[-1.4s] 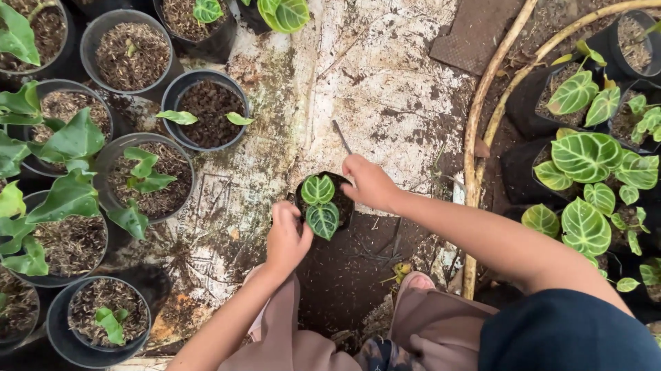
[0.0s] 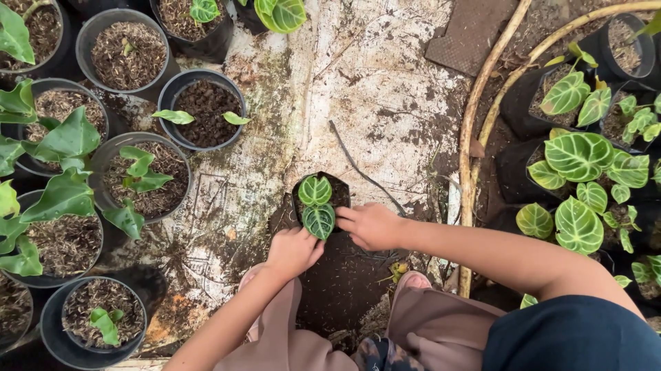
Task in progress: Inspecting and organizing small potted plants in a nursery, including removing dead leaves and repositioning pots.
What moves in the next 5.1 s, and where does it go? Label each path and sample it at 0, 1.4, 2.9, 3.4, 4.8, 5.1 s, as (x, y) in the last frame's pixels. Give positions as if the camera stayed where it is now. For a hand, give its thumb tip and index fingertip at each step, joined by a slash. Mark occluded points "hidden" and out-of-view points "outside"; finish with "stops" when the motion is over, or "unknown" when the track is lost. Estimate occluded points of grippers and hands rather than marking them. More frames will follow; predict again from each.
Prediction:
black polybag with two dark veined leaves: (321, 203) (318, 206) (319, 203) (320, 202) (320, 163) (290, 83)
left hand: (322, 242)/(316, 237) (320, 241)/(307, 203) (294, 209)/(298, 187) (306, 234)/(302, 237) (285, 171)/(293, 151) (252, 89)/(259, 63)
right hand: (352, 236)/(339, 224) (346, 206)/(328, 193) (347, 204)/(330, 181) (350, 221)/(354, 222) (352, 153)/(352, 139) (324, 78)/(323, 63)

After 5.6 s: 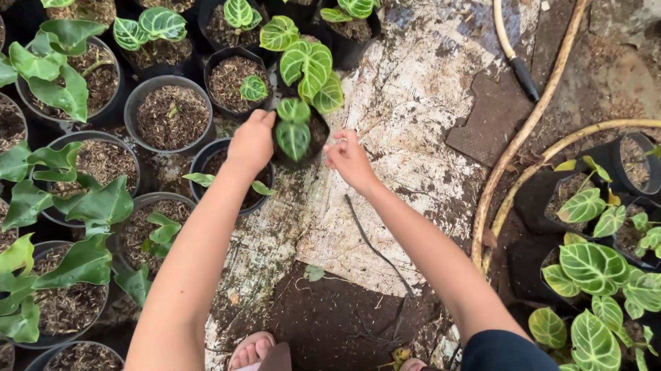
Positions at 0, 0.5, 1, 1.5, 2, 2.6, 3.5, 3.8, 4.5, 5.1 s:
bent black wire: (376, 250) (376, 250) (376, 250) (409, 274) (410, 261) (492, 261) (450, 177) stops
black polybag with green and yellow leaves: (565, 201) (565, 201) (565, 201) (565, 201) (565, 201) (565, 201) (530, 204) (455, 216) (428, 241) (416, 242)
left hand: (265, 135)/(273, 116) (304, 171)/(304, 159) (300, 170)/(300, 170) (324, 220)/(326, 218) (434, 346)/(423, 318) (429, 347)/(406, 324) (510, 184)/(493, 184) (457, 184)/(438, 192) (424, 218)/(424, 213) (402, 233)/(398, 211)
right hand: (327, 147)/(333, 138) (410, 213)/(407, 223) (424, 249)/(418, 252) (410, 281)/(409, 276) (408, 279)/(401, 272) (505, 222)/(496, 215) (508, 214)/(506, 216) (427, 240)/(422, 244) (492, 262)/(494, 264) (461, 243)/(450, 227)

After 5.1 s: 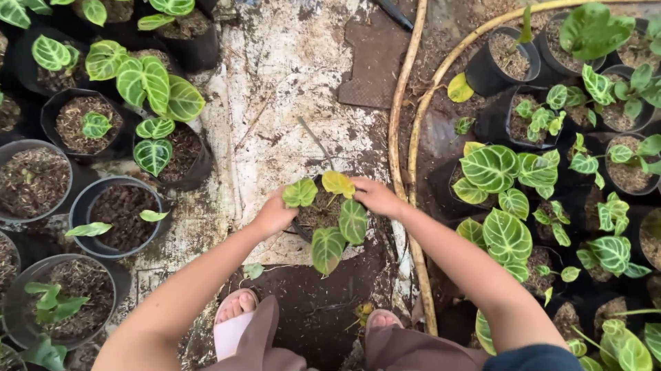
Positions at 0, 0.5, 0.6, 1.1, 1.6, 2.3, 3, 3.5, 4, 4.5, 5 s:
left hand: (303, 210)/(299, 190) (303, 200)/(303, 191) (304, 198)/(305, 189) (312, 191)/(312, 181) (309, 196)/(308, 180) (292, 233)/(286, 236) (308, 235)/(304, 213) (304, 235)/(311, 205) (301, 240)/(312, 210) (314, 221)/(309, 221) (314, 227)/(328, 199)
right hand: (351, 200)/(340, 189) (348, 198)/(336, 179) (347, 196)/(336, 182) (341, 194)/(333, 176) (348, 188)/(344, 165) (367, 217)/(370, 194) (348, 226)/(357, 207) (349, 223)/(350, 200) (366, 225)/(355, 212) (357, 226)/(358, 218) (352, 225)/(356, 214)

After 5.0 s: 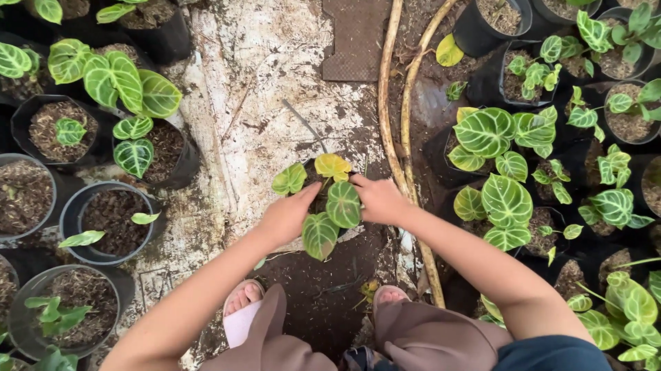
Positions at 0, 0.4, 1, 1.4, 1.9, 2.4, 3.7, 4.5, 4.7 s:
black polybag with green and yellow leaves: (325, 196) (322, 199) (316, 176) (297, 165) (295, 161) (293, 160) (301, 162) (294, 159) (295, 157)
left hand: (309, 217)/(321, 186) (311, 243)/(302, 235) (294, 205)/(293, 213) (289, 201)/(286, 205) (302, 203)/(302, 197) (293, 182)/(311, 182) (283, 176)/(287, 143) (288, 197)/(294, 185) (295, 197)/(300, 184)
right hand: (349, 210)/(352, 198) (340, 217)/(350, 207) (348, 160)/(340, 160) (331, 169)/(334, 168) (327, 175)/(336, 176) (326, 170)/(331, 169) (327, 177)/(329, 168) (323, 183)/(325, 178) (321, 182)/(322, 177)

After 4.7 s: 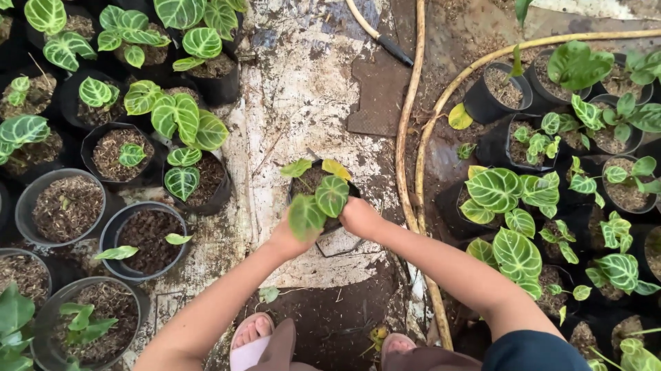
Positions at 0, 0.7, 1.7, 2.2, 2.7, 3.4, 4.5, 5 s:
left hand: (317, 231)/(322, 220) (322, 234)/(318, 222) (316, 232)/(321, 218) (314, 235)/(311, 224) (300, 216)/(290, 213) (293, 205)/(278, 198) (287, 197)/(286, 202) (301, 195)/(298, 193)
right hand: (339, 221)/(340, 216) (337, 216)/(338, 212) (334, 215)/(338, 209) (346, 209)/(351, 211) (349, 199)/(353, 188) (346, 201)/(359, 194) (359, 192)/(361, 177) (383, 179)/(384, 169)

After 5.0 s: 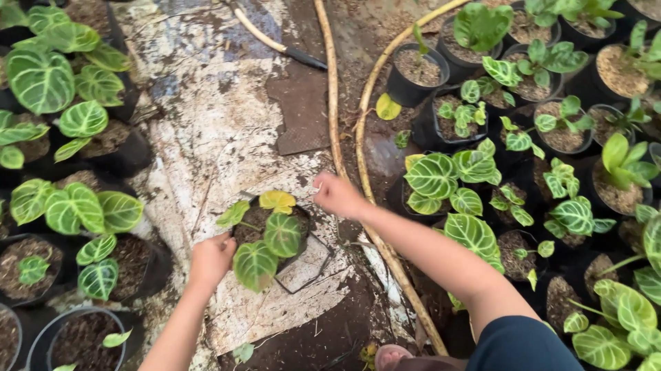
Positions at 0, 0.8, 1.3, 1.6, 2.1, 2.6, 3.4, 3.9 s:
black polybag with green and yellow leaves: (268, 235) (228, 241) stops
round plastic pot with single-leaf seedling: (416, 73) (416, 73) (416, 73) (409, 74) (368, 83) (310, 275) (291, 320) (289, 319)
left hand: (238, 243)/(237, 241) (185, 249)/(185, 260) (156, 287)/(161, 292) (149, 337)/(158, 328) (163, 341)/(176, 326) (225, 354)/(237, 340) (275, 334)/(271, 314) (261, 347)/(245, 320)
right hand: (317, 200)/(315, 189) (397, 130)/(394, 133) (402, 96)/(414, 79) (398, 94)/(403, 99) (370, 111)/(381, 111) (339, 306)/(342, 302) (283, 315)/(264, 317) (316, 319)/(305, 318)

